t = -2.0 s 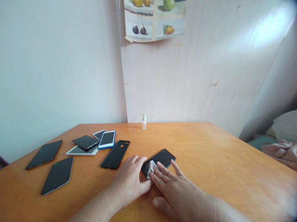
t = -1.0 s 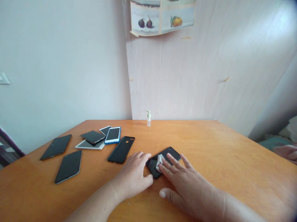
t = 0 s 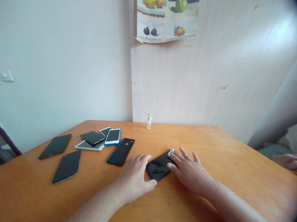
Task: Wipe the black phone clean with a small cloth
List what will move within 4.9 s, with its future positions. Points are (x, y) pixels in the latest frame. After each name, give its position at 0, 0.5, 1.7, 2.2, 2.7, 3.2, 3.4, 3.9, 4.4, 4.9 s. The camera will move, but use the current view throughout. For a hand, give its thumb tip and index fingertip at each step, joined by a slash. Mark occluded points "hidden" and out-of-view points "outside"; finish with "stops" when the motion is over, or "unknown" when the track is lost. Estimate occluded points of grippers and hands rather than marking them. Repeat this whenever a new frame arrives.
black phone with white label: (161, 166) (160, 167) (159, 168) (159, 168) (161, 166) (165, 160) stops
small white cloth: (171, 154) (168, 152) (160, 156) (167, 156) (174, 159) (183, 152) (180, 150) (172, 147) stops
left hand: (152, 182)/(153, 161) (153, 182)/(153, 161) (154, 183)/(152, 158) (153, 184)/(153, 161) (155, 184)/(153, 162) (155, 166)/(153, 171) (154, 164)/(153, 171) (153, 164)/(149, 171) stops
right hand: (168, 166)/(169, 156) (166, 163)/(165, 154) (164, 169)/(159, 158) (171, 168)/(164, 161) (177, 162)/(177, 166) (182, 147)/(179, 148) (180, 146)/(177, 149) (172, 149)/(169, 154) (174, 148)/(171, 154) (174, 148)/(171, 154)

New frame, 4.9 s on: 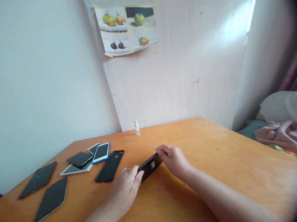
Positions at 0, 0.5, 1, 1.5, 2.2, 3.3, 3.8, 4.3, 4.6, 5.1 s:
small white cloth: (156, 149) (151, 154) (153, 153) (153, 154) (146, 161) (163, 147) (164, 146) (164, 145) (167, 147) (163, 156)
left hand: (142, 172)/(139, 181) (143, 173)/(140, 180) (143, 173)/(140, 180) (144, 174)/(141, 181) (144, 175)/(144, 179) (145, 175)/(143, 180) (145, 175)/(143, 180) (144, 174)/(142, 180) (142, 170)/(141, 177) (138, 173)/(141, 172)
right hand: (158, 150)/(157, 156) (154, 156)/(151, 160) (156, 154)/(154, 159) (156, 155)/(154, 159) (150, 162)/(150, 170) (162, 147)/(162, 155) (163, 146)/(164, 155) (164, 145)/(164, 153) (167, 144)/(170, 153) (162, 153)/(162, 154)

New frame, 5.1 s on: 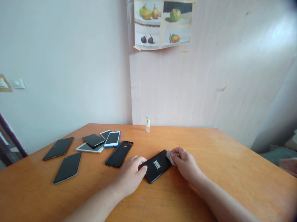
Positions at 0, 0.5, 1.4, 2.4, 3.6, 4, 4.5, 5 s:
black phone with white label: (156, 165) (156, 168) (153, 171) (155, 170) (154, 166) (154, 167) (155, 167) (154, 164)
small white cloth: (171, 157) (169, 161) (156, 165) (163, 159) (150, 173) (154, 175) (156, 180) (158, 172)
left hand: (145, 167)/(148, 167) (155, 183)/(149, 162) (152, 185)/(150, 164) (153, 186)/(150, 161) (152, 185)/(148, 154) (153, 186)/(149, 156) (153, 185)/(149, 157) (152, 183)/(150, 161)
right hand: (172, 154)/(171, 155) (172, 155)/(171, 157) (161, 168)/(157, 168) (165, 161)/(162, 160) (157, 173)/(154, 176) (162, 175)/(159, 178) (163, 181)/(162, 183) (163, 172)/(163, 174)

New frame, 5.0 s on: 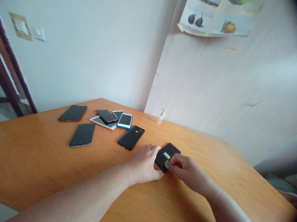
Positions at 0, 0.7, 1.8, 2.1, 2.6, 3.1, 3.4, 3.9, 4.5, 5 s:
small white cloth: (168, 165) (169, 155) (165, 157) (175, 154) (172, 156) (169, 160) (178, 158) (168, 157) (161, 154) (167, 153)
right hand: (173, 166)/(173, 169) (173, 160)/(170, 161) (170, 159)/(166, 159) (179, 157)/(176, 158) (177, 160)/(174, 159) (176, 164)/(172, 162) (183, 164)/(179, 162) (175, 160)/(169, 159) (165, 162)/(159, 161) (167, 163)/(161, 160)

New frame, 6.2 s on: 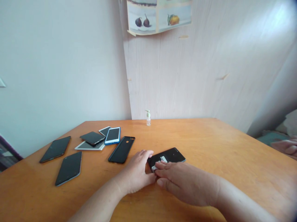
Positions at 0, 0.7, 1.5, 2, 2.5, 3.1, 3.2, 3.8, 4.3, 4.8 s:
black phone with white label: (166, 158) (161, 161) (160, 161) (161, 161) (159, 161) (165, 157) (162, 161) stops
small white cloth: (155, 167) (167, 150) (166, 148) (169, 147) (164, 151) (157, 160) (164, 153) (168, 151) (174, 152) (173, 153)
left hand: (155, 175)/(155, 156) (152, 174)/(155, 155) (152, 173)/(153, 152) (151, 173)/(152, 150) (152, 173)/(152, 150) (153, 174)/(154, 152) (152, 174)/(155, 154) (155, 177)/(156, 158) stops
right hand: (162, 181)/(154, 175) (167, 161)/(164, 157) (167, 160)/(163, 158) (167, 159)/(165, 158) (165, 164)/(163, 161) (161, 173)/(156, 166) (169, 165)/(163, 161) (174, 162)/(167, 155) (180, 163)/(173, 153) (180, 165)/(172, 155)

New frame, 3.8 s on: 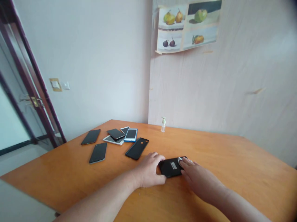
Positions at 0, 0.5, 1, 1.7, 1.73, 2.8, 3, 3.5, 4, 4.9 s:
black phone with white label: (172, 167) (174, 167) (174, 166) (174, 168) (174, 168) (172, 168) (173, 167) (175, 167) (176, 163) (177, 162)
small white cloth: (180, 160) (186, 162) (184, 163) (173, 165) (177, 162) (173, 159) (166, 164) (178, 171) (192, 159) (182, 156)
left hand: (164, 180)/(167, 163) (164, 179)/(168, 164) (165, 179)/(167, 164) (164, 180)/(166, 159) (164, 180)/(167, 159) (166, 181)/(166, 154) (165, 180)/(166, 155) (165, 180)/(167, 165) (167, 174)/(169, 167) (169, 166)/(168, 170)
right hand: (184, 172)/(178, 163) (191, 175)/(185, 164) (190, 176)/(183, 164) (177, 176)/(172, 168) (179, 174)/(175, 166) (176, 172)/(173, 160) (172, 177)/(166, 166) (184, 175)/(176, 175) (195, 157)/(189, 155) (184, 155)/(180, 157)

